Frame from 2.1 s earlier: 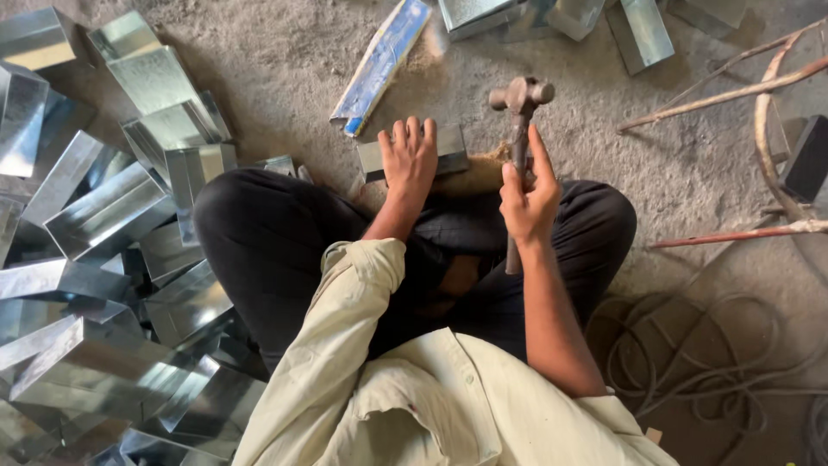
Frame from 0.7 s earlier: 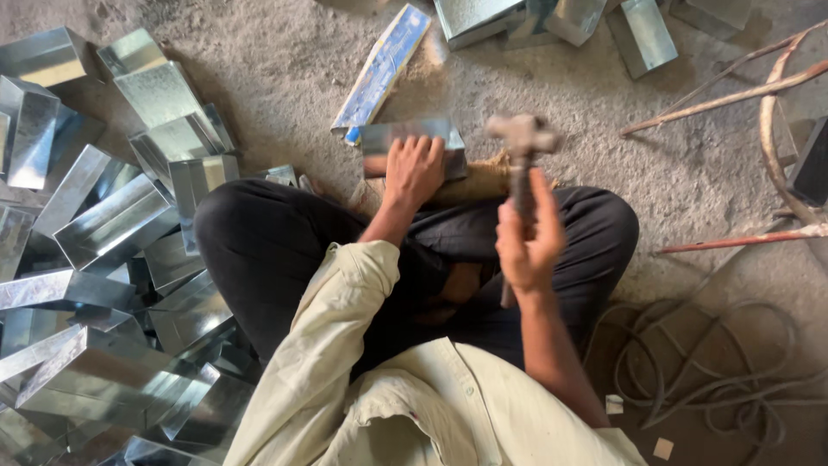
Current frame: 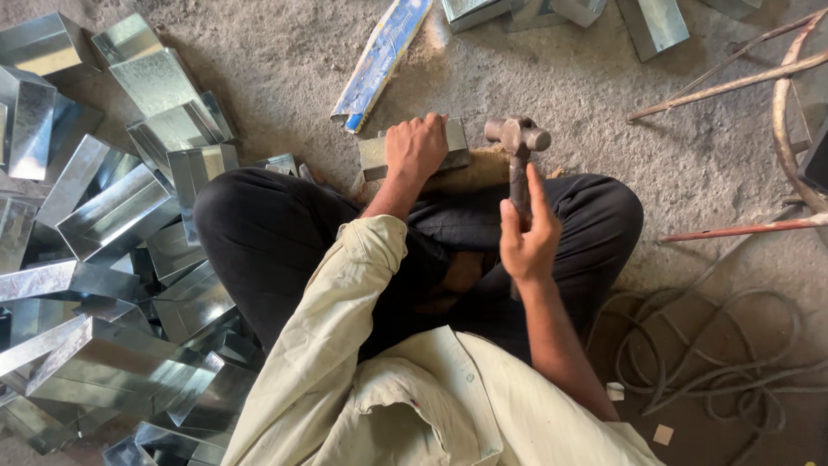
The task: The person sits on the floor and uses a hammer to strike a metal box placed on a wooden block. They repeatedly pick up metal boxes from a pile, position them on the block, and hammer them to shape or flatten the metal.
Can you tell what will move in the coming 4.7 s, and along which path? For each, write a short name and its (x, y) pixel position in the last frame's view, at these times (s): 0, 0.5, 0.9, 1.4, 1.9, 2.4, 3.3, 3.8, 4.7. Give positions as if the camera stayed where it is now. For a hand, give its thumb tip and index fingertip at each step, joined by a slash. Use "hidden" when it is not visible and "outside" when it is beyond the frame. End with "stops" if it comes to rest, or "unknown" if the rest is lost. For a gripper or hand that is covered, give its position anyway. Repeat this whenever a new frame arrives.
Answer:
ball-peen hammer: (517, 189) (474, 217) (451, 192) (462, 209) (480, 205) (469, 187) (517, 156) (443, 164) (535, 155)
open sheet-metal box: (414, 149) (417, 116) (388, 158) (420, 146) (404, 155) (403, 175) (402, 148) (419, 145) (397, 156)
left hand: (444, 122)/(433, 137) (386, 104)/(401, 130) (386, 125)/(400, 143) (403, 131)/(399, 142) (416, 146)/(432, 120) (412, 155)/(428, 135) (422, 142)/(423, 123) (422, 153)/(418, 122) (416, 134)/(414, 109)
right hand: (507, 204)/(530, 168) (465, 225)/(487, 175) (446, 214)/(457, 168) (455, 218)/(459, 177) (471, 207)/(486, 177) (466, 194)/(477, 166) (506, 166)/(530, 123) (444, 166)/(450, 122) (524, 180)/(560, 133)

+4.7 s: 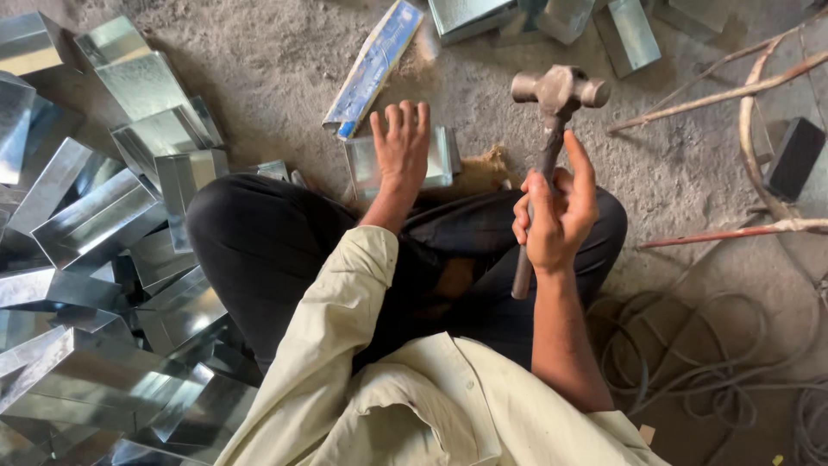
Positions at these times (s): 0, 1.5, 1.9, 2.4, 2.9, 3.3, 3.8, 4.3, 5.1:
ball-peen hammer: (546, 158) (534, 201) (502, 205) (477, 237) (442, 213) (482, 223) (467, 218) (452, 212) (439, 218)
open sheet-metal box: (400, 160) (403, 157) (400, 155) (408, 150) (390, 164) (410, 160) (395, 169) (396, 104) (390, 25)
left hand: (419, 139)/(417, 114) (427, 126)/(408, 152) (425, 124)/(407, 146) (373, 150)/(388, 170) (376, 144)/(389, 164) (422, 157)/(412, 164) (380, 162)/(374, 137) (382, 107)/(363, 91) (168, 225)/(134, 225)
right hand: (536, 182)/(570, 136) (525, 214)/(545, 177) (493, 207)/(507, 171) (475, 252)/(486, 212) (437, 240)/(451, 199) (469, 231)/(488, 201) (452, 219)/(472, 195) (437, 213)/(460, 190) (419, 219)/(442, 196)

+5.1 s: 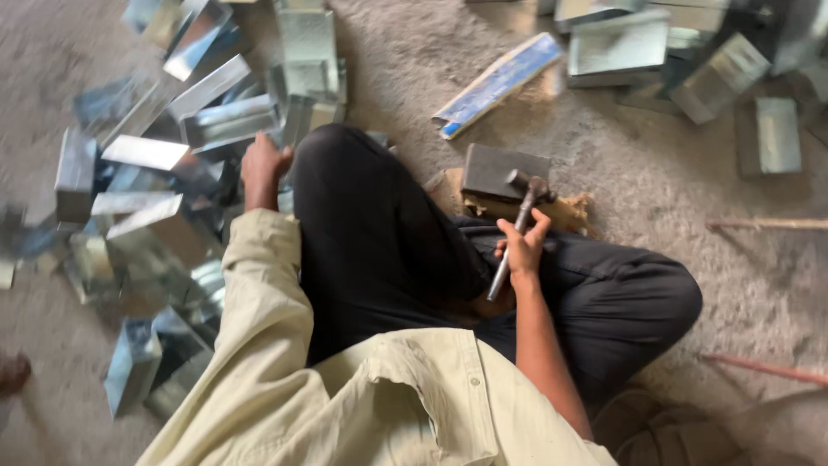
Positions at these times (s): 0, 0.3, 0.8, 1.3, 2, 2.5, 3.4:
ball-peen hammer: (519, 227) (524, 218) (525, 224) (531, 218) (545, 183) (638, 182) (599, 171)
open sheet-metal box: (539, 40) (548, 9) stops
open sheet-metal box: (314, 119) (314, 119) (234, 71) (476, 119) (492, 162) (508, 154) (550, 144)
left hand: (290, 150)/(265, 141) (271, 148)/(270, 150) (182, 98)/(174, 97) (463, 82)/(462, 77) (496, 140)/(512, 135) (526, 146)/(539, 130) (518, 154)/(525, 132)
right hand: (500, 220)/(529, 208) (516, 215)/(528, 206) (513, 220)/(526, 207) (531, 211)/(530, 207) (539, 191)/(566, 161) (608, 201)/(655, 174) (581, 198)/(623, 159)

